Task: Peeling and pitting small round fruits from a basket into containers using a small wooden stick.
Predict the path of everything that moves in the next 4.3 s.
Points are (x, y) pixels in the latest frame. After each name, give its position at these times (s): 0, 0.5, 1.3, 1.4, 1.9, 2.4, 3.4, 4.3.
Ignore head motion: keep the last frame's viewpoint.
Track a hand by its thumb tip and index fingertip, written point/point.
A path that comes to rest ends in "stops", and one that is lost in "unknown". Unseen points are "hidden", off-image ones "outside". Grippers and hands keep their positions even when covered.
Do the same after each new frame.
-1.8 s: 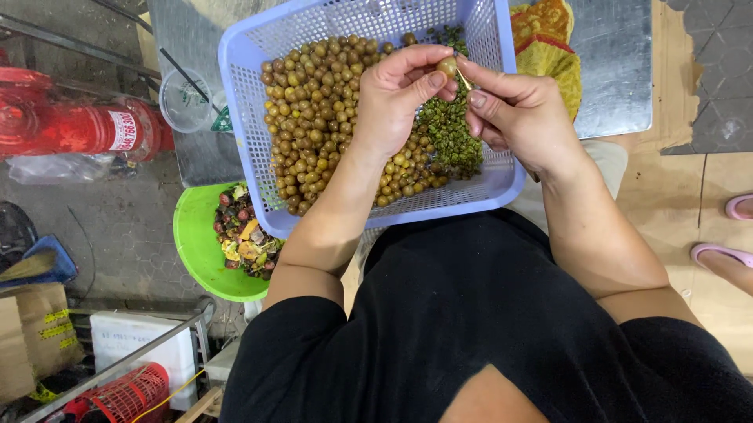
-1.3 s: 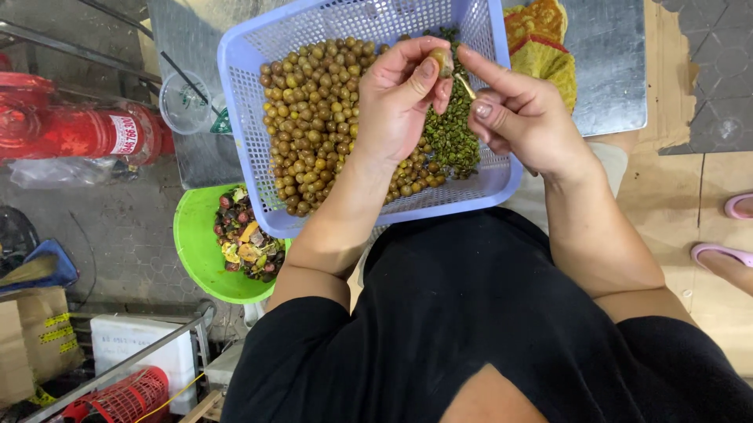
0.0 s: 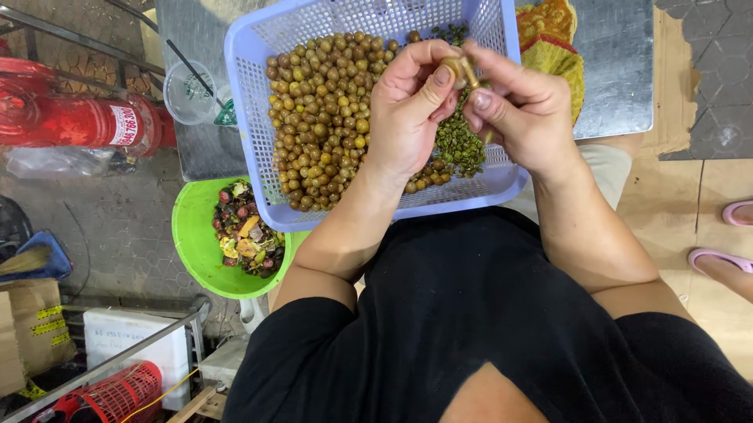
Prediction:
small wooden stick: (471, 75) (477, 91) (479, 70) (478, 68) (481, 69) (477, 70) (465, 79) (496, 47)
small round yellow-brown fruit: hidden hidden (460, 53) (464, 54) (468, 47) (457, 38) (453, 61) hidden
left hand: (442, 71)/(448, 58) (409, 21)/(416, 22) (457, 66)/(459, 36) (461, 68)/(464, 41) (467, 60)/(467, 35) (467, 61)/outside (456, 62)/(458, 44) outside/(412, 4)
right hand: (472, 101)/(470, 55) (480, 101)/(470, 64) (485, 86)/(474, 51) (484, 85)/(472, 56) (494, 76)/(482, 46) (479, 92)/(473, 41) (471, 102)/(471, 27) (498, 66)/(492, 26)

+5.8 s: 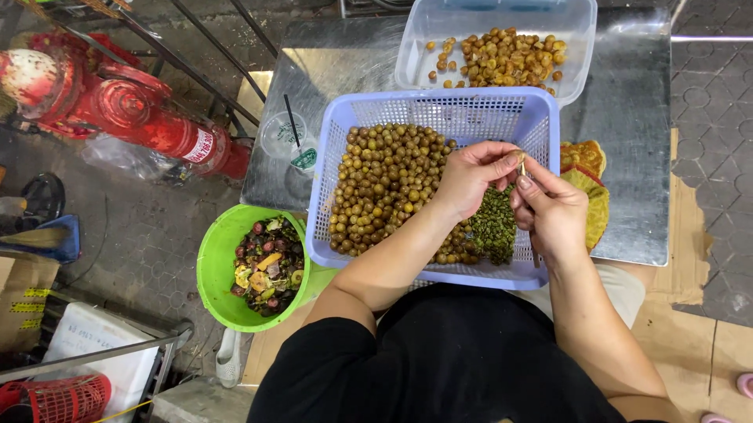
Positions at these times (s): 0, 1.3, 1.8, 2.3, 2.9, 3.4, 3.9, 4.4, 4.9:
small wooden stick: (522, 169) (517, 178) (526, 175) (523, 205) (531, 182) (542, 190) (532, 191) (518, 206) (523, 199)
left hand: (512, 158)/(519, 152) (503, 158)/(507, 147) (509, 169)/(515, 160) (481, 136)/(476, 138) (512, 172)/(520, 154) (513, 167)/(523, 155) (518, 171)/(526, 160) (500, 127)/(497, 128) (473, 161)/(477, 152)
right hand: (523, 180)/(519, 156) (522, 192)/(532, 149) (527, 192)/(532, 154) (527, 216)/(532, 193) (535, 195)/(533, 167) (545, 205)/(543, 169) (532, 208)/(542, 161) (525, 216)/(530, 182) (529, 218)/(527, 192)

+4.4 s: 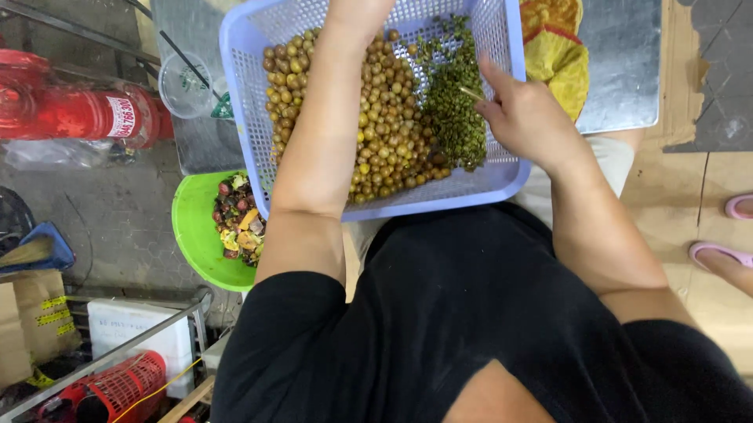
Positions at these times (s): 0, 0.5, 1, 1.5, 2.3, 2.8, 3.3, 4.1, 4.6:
small wooden stick: (471, 93) (474, 84) (477, 73) (487, 70) (473, 82) (488, 68) (479, 89) (480, 56) (496, 45)
small round yellow-brown fruit: hidden hidden hidden hidden hidden hidden hidden (461, 38) (483, 30)
left hand: outside (416, 45)/(419, 31) (460, 68)/(465, 43) (455, 56)/(464, 34) (454, 61)/(460, 43) (459, 61)/(459, 54) (423, 1)/(428, 0) (455, 49)/(458, 22) (479, 46)/(475, 24)
right hand: (481, 103)/(479, 57) (487, 104)/(479, 71) (485, 90)/(472, 55) (494, 93)/(481, 50) (481, 110)/(483, 40) (488, 88)/(487, 44) (488, 106)/(480, 78) (484, 77)/(474, 33) (506, 63)/(497, 22)

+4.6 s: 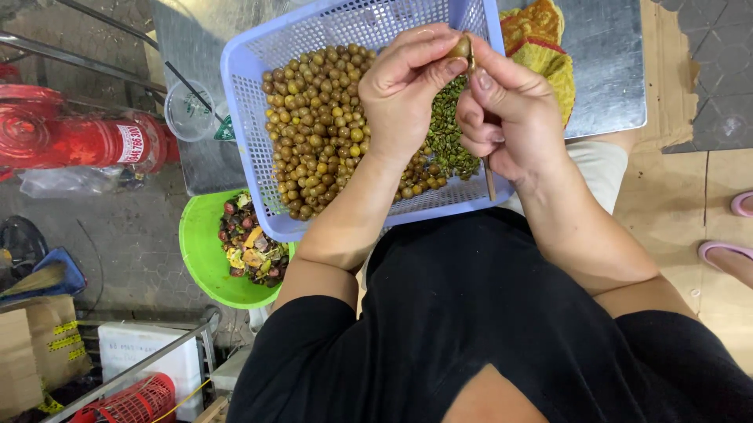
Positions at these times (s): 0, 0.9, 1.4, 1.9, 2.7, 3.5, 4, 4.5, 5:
small wooden stick: (472, 61) (456, 88) (472, 65) (469, 70) (464, 76) (470, 78) (465, 83) (453, 90) (470, 83)
small round yellow-brown fruit: (459, 48) (442, 58) (440, 67) hidden hidden hidden hidden hidden hidden
small round yellow-brown fruit: hidden hidden hidden hidden (446, 63) (426, 61) (422, 63) (431, 63) hidden
left hand: (456, 63)/(450, 43) (436, 69)/(436, 52) (432, 74)/(435, 52) (410, 3)/(408, 9) (439, 69)/(446, 52) (418, 71)/(427, 51) (409, 69)/(429, 52) (419, 66)/(434, 57) (387, 16)/(394, 28)
right hand: (482, 77)/(471, 40) (462, 110)/(459, 44) (474, 88)/(468, 43) (470, 120)/(453, 77) (470, 95)/(458, 59) (486, 81)/(491, 37) (468, 107)/(467, 46) (456, 111)/(456, 45) (476, 97)/(469, 64)

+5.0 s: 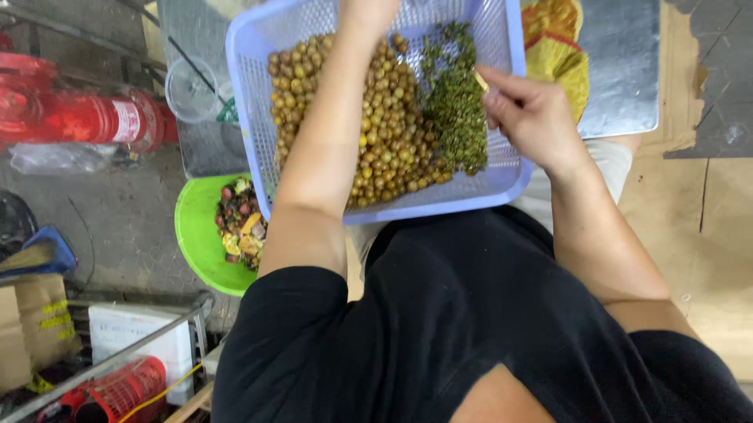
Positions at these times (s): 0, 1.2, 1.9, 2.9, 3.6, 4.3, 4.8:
small wooden stick: (481, 82) (466, 83) (468, 84) (469, 99) (474, 76) (483, 86) (478, 66)
left hand: (398, 10)/(405, 23) (450, 80)/(445, 50) (441, 69)/(444, 49) unknown
right hand: (486, 97)/(481, 64) (474, 101)/(461, 63) (474, 104)/(464, 65) (476, 111)/(478, 74) (481, 93)/(470, 58) (488, 106)/(476, 63) (484, 95)/(479, 50)

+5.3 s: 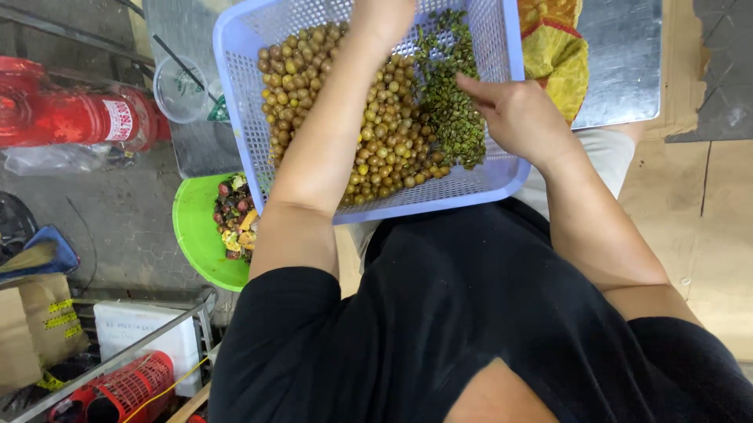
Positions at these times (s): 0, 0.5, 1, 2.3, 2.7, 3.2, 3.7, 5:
small wooden stick: (477, 51) (478, 56) (476, 48) (469, 68) (476, 66) (480, 60) (464, 73) (473, 72)
small round yellow-brown fruit: hidden (443, 28) (457, 38) (442, 37) (456, 32) (452, 44) (443, 50) hidden
left hand: outside/(415, 3) (441, 38)/(442, 17) (457, 44)/(457, 28) (428, 43)/(444, 23) (458, 50)/(458, 20) (459, 59)/(465, 28) (451, 56)/(449, 42) unknown
right hand: (472, 103)/(460, 74) (480, 78)/(473, 41) (482, 70)/(471, 30) (474, 93)/(464, 42) (482, 92)/(473, 40) (481, 85)/(473, 38) (471, 96)/(461, 44) (477, 88)/(471, 60)

